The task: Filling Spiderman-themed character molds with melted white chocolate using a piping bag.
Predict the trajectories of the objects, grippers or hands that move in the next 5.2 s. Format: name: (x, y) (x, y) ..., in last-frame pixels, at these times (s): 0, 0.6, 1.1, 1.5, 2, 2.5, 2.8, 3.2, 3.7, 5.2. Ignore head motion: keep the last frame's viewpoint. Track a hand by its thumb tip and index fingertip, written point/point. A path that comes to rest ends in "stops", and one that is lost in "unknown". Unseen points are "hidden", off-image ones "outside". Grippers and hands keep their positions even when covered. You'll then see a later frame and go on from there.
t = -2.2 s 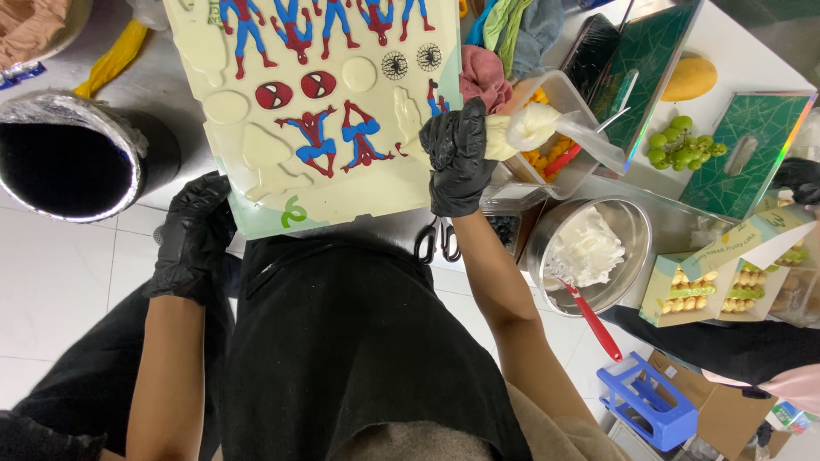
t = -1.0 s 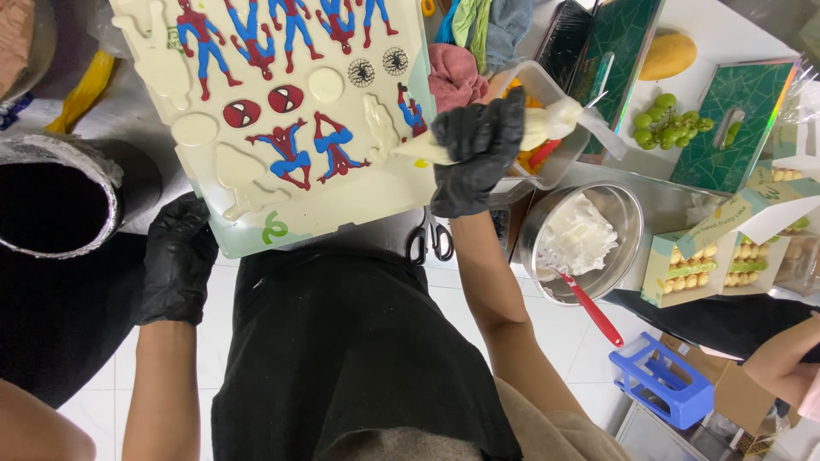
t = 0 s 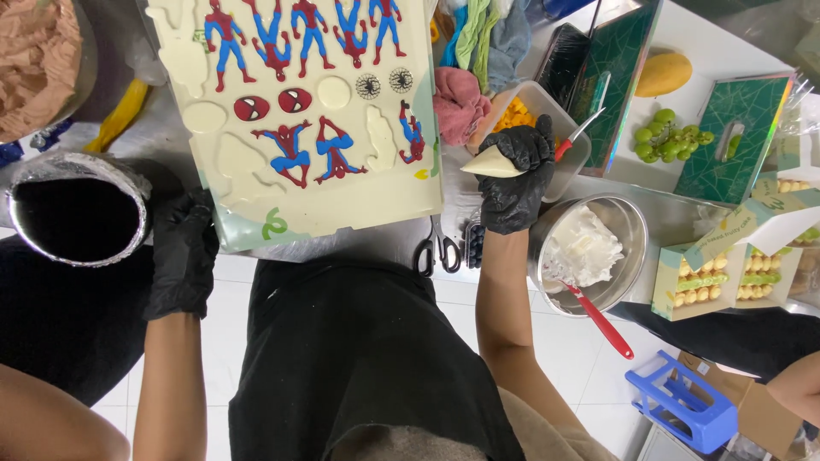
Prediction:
white chocolate piping bag: (510, 158) (496, 144) (465, 135) (481, 143) (538, 168) (535, 168) (540, 165) (544, 170) (544, 170) (539, 165)
pale tray with Spiderman figures: (302, 108) (318, 119) (323, 118) (326, 115) (325, 121) (330, 122) (325, 119) (327, 116) (323, 98) (334, 108)
left hand: (206, 201)/(211, 191) (256, 221)/(261, 213) (256, 219)/(267, 215) (244, 216)/(250, 216) (253, 214)/(258, 193) (271, 228)/(281, 216) (279, 228)/(290, 222) (338, 261)/(328, 227) (296, 244)/(301, 221) (264, 199)/(278, 191)
right hand: (551, 119)/(548, 161) (553, 99)/(535, 121) (525, 73)/(507, 116) (541, 101)/(532, 105) (602, 138)/(588, 165) (597, 135)/(585, 166) (602, 134)/(588, 165) (602, 147)/(591, 171) (603, 146)/(592, 170) (597, 140)/(583, 162)

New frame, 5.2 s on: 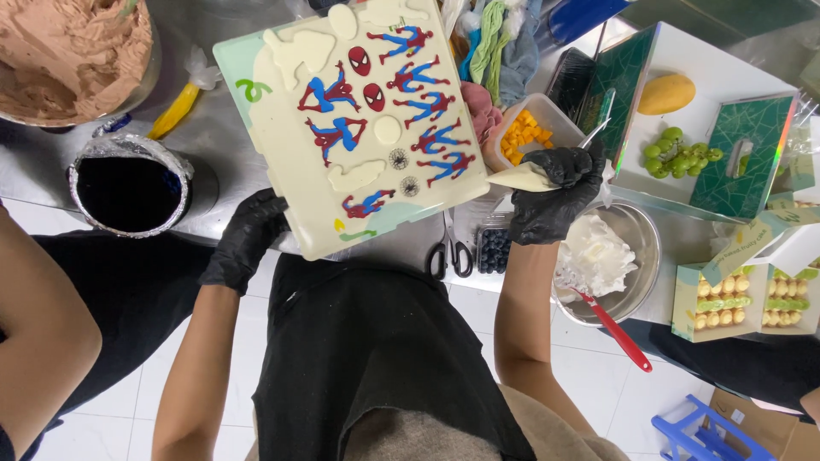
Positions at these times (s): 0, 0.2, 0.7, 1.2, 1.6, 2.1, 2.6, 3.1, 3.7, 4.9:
white chocolate piping bag: (545, 175) (525, 176) (477, 162) (471, 162) (472, 166) (476, 165) (471, 165) (480, 164) (482, 167) (489, 189)
pale tray with Spiderman figures: (355, 124) (342, 130) (339, 142) (335, 150) (336, 151) (337, 151) (337, 150) (336, 151) (338, 151) (309, 148)
left hand: (287, 204)/(300, 198) (243, 197)/(259, 190) (245, 229)/(263, 218) (241, 236)/(258, 226) (243, 237)/(257, 226) (242, 236)/(257, 224) (243, 237)/(257, 224) (242, 236)/(257, 225) (241, 234)/(261, 225) (463, 210)/(471, 184)
right hand: (600, 152)/(587, 172) (581, 145)/(560, 177) (499, 135)/(473, 167) (459, 143)/(443, 175) (457, 146)/(443, 175) (466, 146)/(449, 173) (457, 145)/(443, 175) (467, 144)/(451, 172) (465, 146)/(449, 176) (526, 145)/(523, 173)

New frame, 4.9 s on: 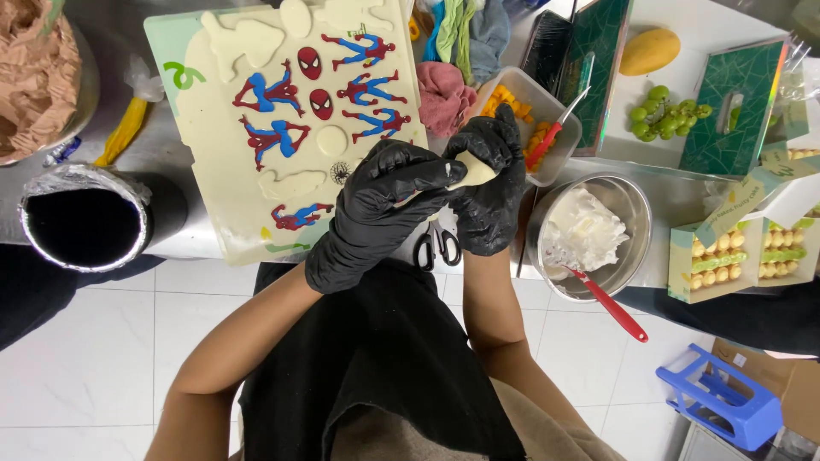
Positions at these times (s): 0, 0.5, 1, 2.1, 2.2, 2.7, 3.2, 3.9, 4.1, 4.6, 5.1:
white chocolate piping bag: (474, 168) (474, 175) (488, 161) (478, 187) (464, 176) (463, 147) (459, 154) (462, 158) (461, 158) (471, 154) (472, 148)
left hand: (446, 195)/(451, 167) (454, 211)/(459, 189) (372, 187)/(350, 138) (454, 90)/(451, 86) (460, 79)/(451, 78) (296, 82)/(279, 35) (198, 228)/(172, 206) (194, 238)/(188, 219) stops
right hand: (512, 114)/(511, 146) (501, 112)/(502, 148) (524, 113)/(524, 153) (523, 158)/(509, 187) (505, 145)/(489, 176) (451, 125)/(436, 160) (439, 135)/(430, 164) (443, 137)/(430, 166) (440, 138)/(429, 168) (453, 133)/(441, 159) (456, 128)/(443, 158)

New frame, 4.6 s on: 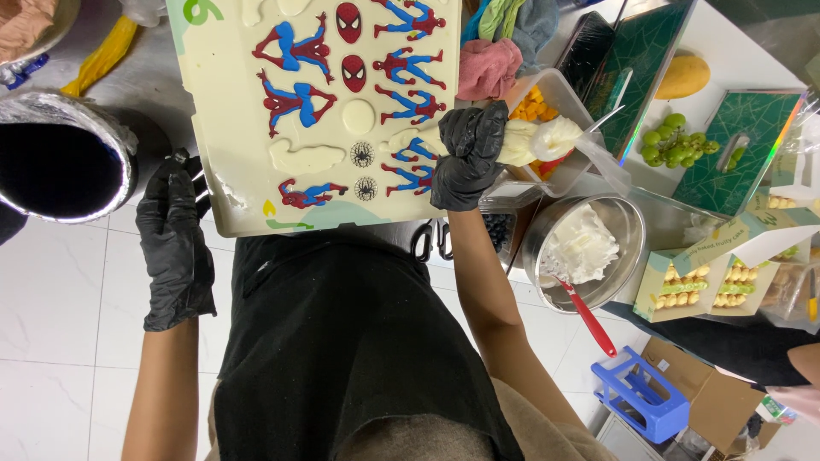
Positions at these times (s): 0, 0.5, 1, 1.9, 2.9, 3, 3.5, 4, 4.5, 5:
white chocolate piping bag: (507, 142) (510, 137) (522, 143) (534, 140) (534, 143) (524, 142) (503, 141) (495, 146) (481, 149) (484, 150)
right hand: (494, 116)/(473, 142) (499, 112)/(476, 141) (513, 120)/(490, 147) (529, 116)/(506, 139) (528, 118)/(502, 146) (519, 118)/(495, 147) (485, 116)/(470, 145) (474, 121)/(465, 145) (460, 130)/(446, 143) (462, 130)/(449, 142)

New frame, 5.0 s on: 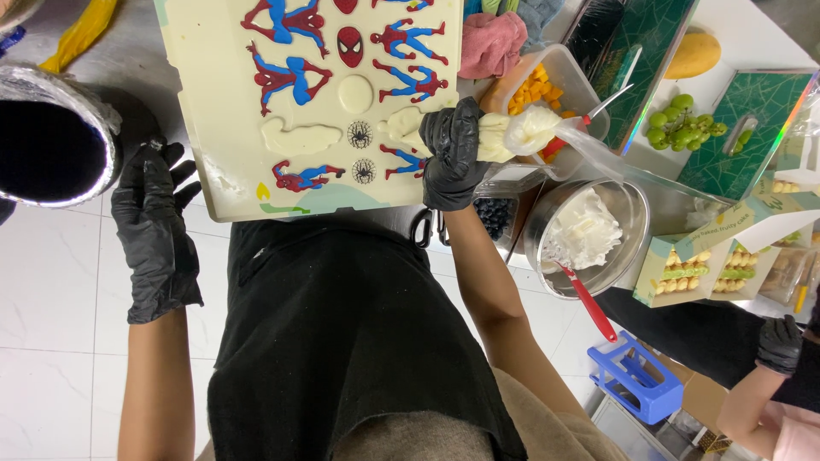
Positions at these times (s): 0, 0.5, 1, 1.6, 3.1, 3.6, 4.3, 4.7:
white chocolate piping bag: (486, 137) (509, 137) (509, 129) (516, 127) (537, 143) (537, 140) (518, 124) (521, 121)
right hand: (463, 116)/(449, 129) (487, 113)/(476, 138) (490, 102)/(476, 133) (497, 102)/(483, 127) (521, 118)/(504, 139) (522, 115)/(503, 132) (501, 99)/(487, 120) (501, 96)/(486, 114)

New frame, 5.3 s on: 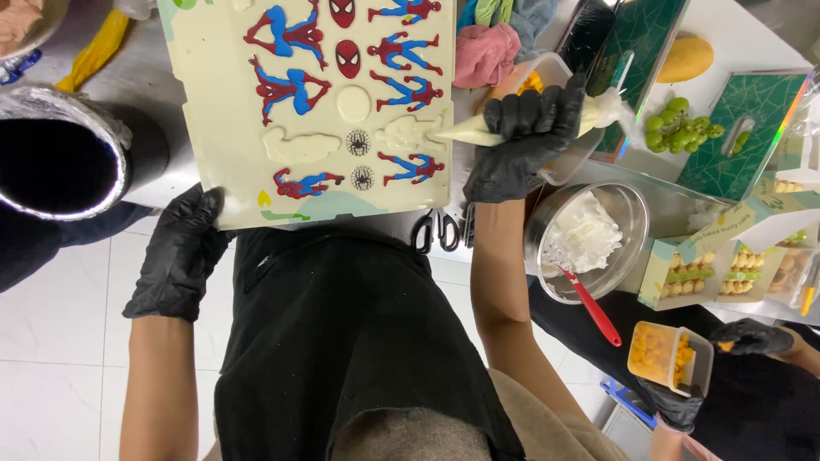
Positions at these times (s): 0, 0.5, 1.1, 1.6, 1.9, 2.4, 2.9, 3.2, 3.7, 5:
white chocolate piping bag: (532, 123) (544, 137) (545, 140) (546, 140) (548, 143) (567, 134) (577, 135) (429, 114) (447, 27) outside
pale tray with Spiderman figures: (320, 88) (329, 75) (327, 86) (322, 87) (323, 84) (327, 84) (344, 67) stops
left hand: (215, 192)/(232, 182) (238, 190)/(236, 158) (233, 192)/(233, 165) (235, 188)/(236, 162) (236, 188)/(237, 162) (241, 185)/(244, 161) (209, 167)/(177, 143) (338, 88)/(350, 41) outside outside
right hand: (579, 95)/(548, 121) (608, 107)/(580, 147) (607, 112)/(582, 149) (607, 114)/(583, 148) (617, 109)/(592, 135) (620, 99)/(580, 71) (625, 102)/(584, 44) (480, 8)/(376, 40) outside outside

